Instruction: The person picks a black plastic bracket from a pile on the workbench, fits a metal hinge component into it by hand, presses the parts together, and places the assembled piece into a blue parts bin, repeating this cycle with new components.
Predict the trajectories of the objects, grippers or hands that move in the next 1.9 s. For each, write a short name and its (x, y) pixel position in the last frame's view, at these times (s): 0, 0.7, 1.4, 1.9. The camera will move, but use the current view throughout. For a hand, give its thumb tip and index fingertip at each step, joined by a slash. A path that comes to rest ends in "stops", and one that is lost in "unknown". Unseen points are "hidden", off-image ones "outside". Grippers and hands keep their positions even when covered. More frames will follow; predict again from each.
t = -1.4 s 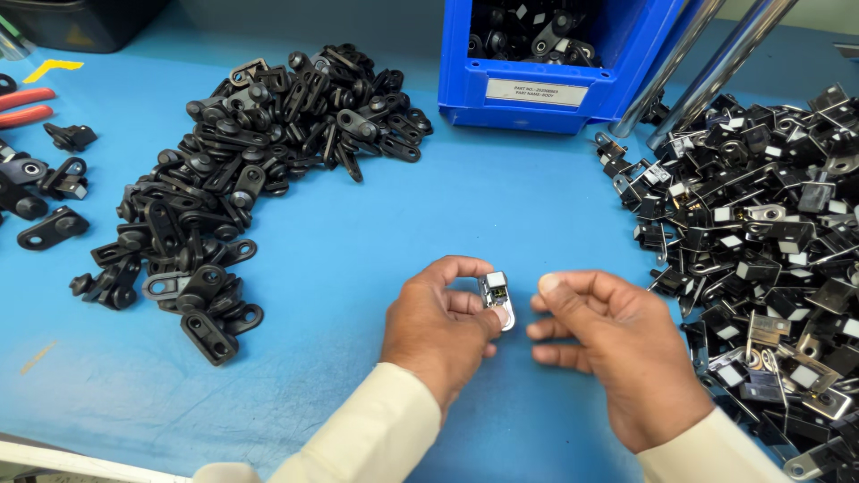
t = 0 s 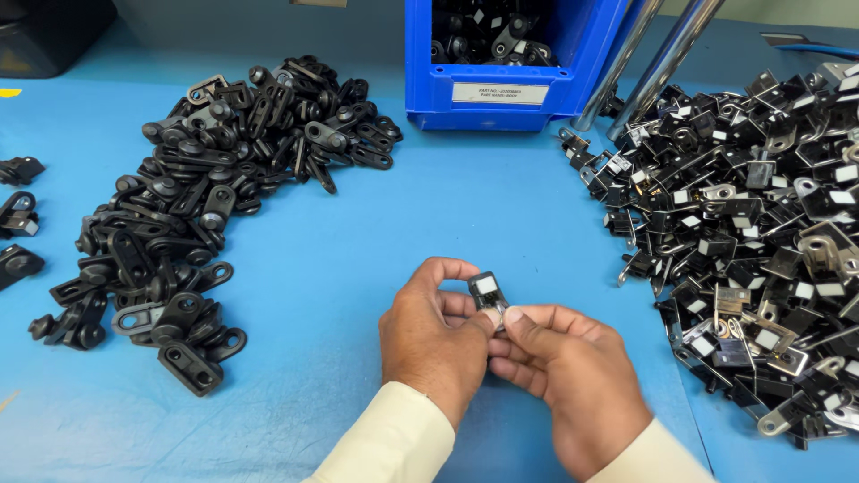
black bracket with metal hinge: (489, 297) (490, 316) (470, 310) (461, 315)
left hand: (493, 310)/(477, 278) (482, 307)/(478, 306) (461, 305)/(453, 308) (473, 338)/(455, 294)
right hand: (515, 315)/(500, 321) (509, 316)/(502, 330) (497, 311)/(484, 330) (495, 309)/(481, 314)

